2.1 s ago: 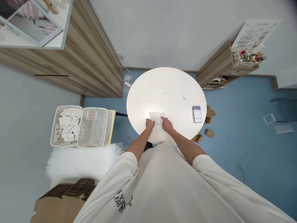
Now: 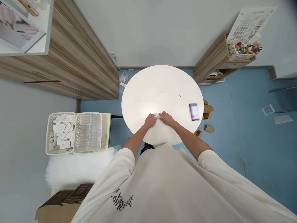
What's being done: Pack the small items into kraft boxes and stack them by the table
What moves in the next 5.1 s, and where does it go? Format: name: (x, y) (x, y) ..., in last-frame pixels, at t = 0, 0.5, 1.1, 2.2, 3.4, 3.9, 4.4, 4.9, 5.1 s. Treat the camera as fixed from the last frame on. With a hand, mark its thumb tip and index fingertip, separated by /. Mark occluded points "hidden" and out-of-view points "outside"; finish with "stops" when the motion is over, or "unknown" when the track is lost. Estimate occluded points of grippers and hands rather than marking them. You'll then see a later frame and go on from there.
small packet in white bubble wrap: (157, 116) (156, 112) (154, 112) (133, 108) stops
brown kraft mailer box: (56, 213) (56, 213) (56, 213) (56, 213) (56, 213) (56, 213) (70, 207) stops
left hand: (156, 118)/(156, 117) (155, 121)/(155, 113) (152, 124)/(154, 115) (132, 121)/(134, 111) (139, 148)/(135, 140) (111, 187)/(104, 181) outside outside outside/(81, 222)
right hand: (160, 118)/(159, 115) (159, 111)/(159, 108) (157, 115)/(158, 113) (138, 112)/(137, 110) (145, 140)/(142, 136) (116, 171)/(113, 168) (88, 214)/(84, 212) (84, 216)/(81, 214) (85, 215)/(83, 213)

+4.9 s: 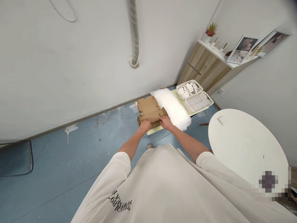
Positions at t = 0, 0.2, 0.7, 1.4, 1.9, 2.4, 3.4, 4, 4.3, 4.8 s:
brown kraft mailer box: (151, 111) (151, 111) (151, 107) (160, 101) (208, 109) (243, 139) (233, 142) (234, 142) stops
left hand: (151, 124)/(150, 122) (149, 125)/(151, 122) (149, 121)/(152, 119) (159, 114)/(161, 109) (203, 122)/(205, 116) (239, 147)/(240, 141) (226, 143)/(229, 141) (228, 143)/(228, 142) (228, 144)/(228, 143) (229, 144)/(235, 144)
right hand: (161, 122)/(158, 119) (161, 122)/(158, 121) (159, 118)/(157, 117) (171, 109)/(167, 103) (213, 126)/(214, 116) (246, 156)/(249, 147) (231, 154)/(233, 149) (237, 153)/(235, 150) (245, 150)/(243, 149) (251, 148)/(251, 147)

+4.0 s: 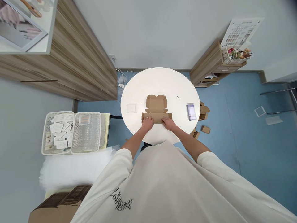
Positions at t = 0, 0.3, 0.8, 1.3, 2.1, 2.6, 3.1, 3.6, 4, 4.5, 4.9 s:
left hand: (153, 124)/(153, 121) (154, 124)/(154, 121) (154, 124)/(157, 116) (154, 124)/(158, 115) (152, 124)/(157, 116) (146, 124)/(151, 116) (146, 121)/(146, 114) (148, 121)/(149, 117) (152, 119)/(150, 117) (149, 121)/(150, 121) (150, 122)/(151, 119)
right hand: (164, 123)/(162, 120) (164, 116)/(164, 114) (167, 105)/(167, 104) (167, 106)/(167, 103) (158, 122)/(160, 112) stops

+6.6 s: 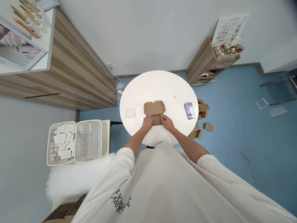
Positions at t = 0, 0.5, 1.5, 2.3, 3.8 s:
small packet in white bubble wrap: (130, 113) (130, 113) (130, 113) (130, 112) (157, 120)
left hand: (150, 126)/(153, 116) (150, 126)/(152, 115) (151, 126)/(153, 115) (136, 115)/(133, 113) (155, 121)/(156, 118)

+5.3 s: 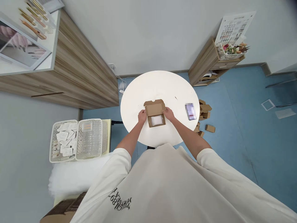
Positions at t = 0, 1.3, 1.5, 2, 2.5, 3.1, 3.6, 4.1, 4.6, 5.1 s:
left hand: (145, 112)/(147, 111) (146, 110)/(148, 112) (149, 118)/(148, 115) (148, 124)/(150, 120) (148, 124)/(150, 119) (149, 128)/(149, 119) (149, 119)/(148, 114) (147, 117)/(149, 113) (150, 121)/(149, 113) (149, 124)/(148, 113)
right hand: (163, 111)/(164, 108) (165, 109)/(162, 110) (163, 116)/(161, 114) (163, 123)/(161, 118) (163, 124)/(163, 117) (162, 125)/(162, 117) (165, 118)/(163, 113) (165, 116)/(163, 111) (162, 120)/(162, 112) (161, 123)/(163, 112)

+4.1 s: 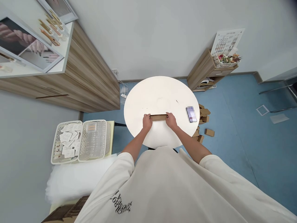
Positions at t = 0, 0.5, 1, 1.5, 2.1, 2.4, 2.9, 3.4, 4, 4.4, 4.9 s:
brown kraft mailer box: (158, 118) (158, 118) (158, 117) (157, 124) (156, 126) (157, 127) (169, 123) (200, 117) (227, 116) (217, 118) hidden
left hand: (150, 118)/(152, 115) (153, 122)/(152, 115) (152, 126)/(151, 115) (151, 133)/(151, 124) (150, 139)/(151, 129) (152, 137)/(152, 129) (165, 132)/(165, 126) (194, 125)/(194, 120) (218, 124)/(219, 118) (211, 123)/(212, 117) (205, 124)/(207, 118)
right hand: (167, 118)/(165, 113) (165, 121)/(165, 114) (164, 125)/(166, 114) (164, 131)/(164, 123) (163, 134)/(162, 129) (165, 135)/(163, 131) (176, 129)/(175, 126) (207, 124)/(206, 119) (231, 123)/(233, 119) (225, 125)/(224, 121) (217, 125)/(216, 121)

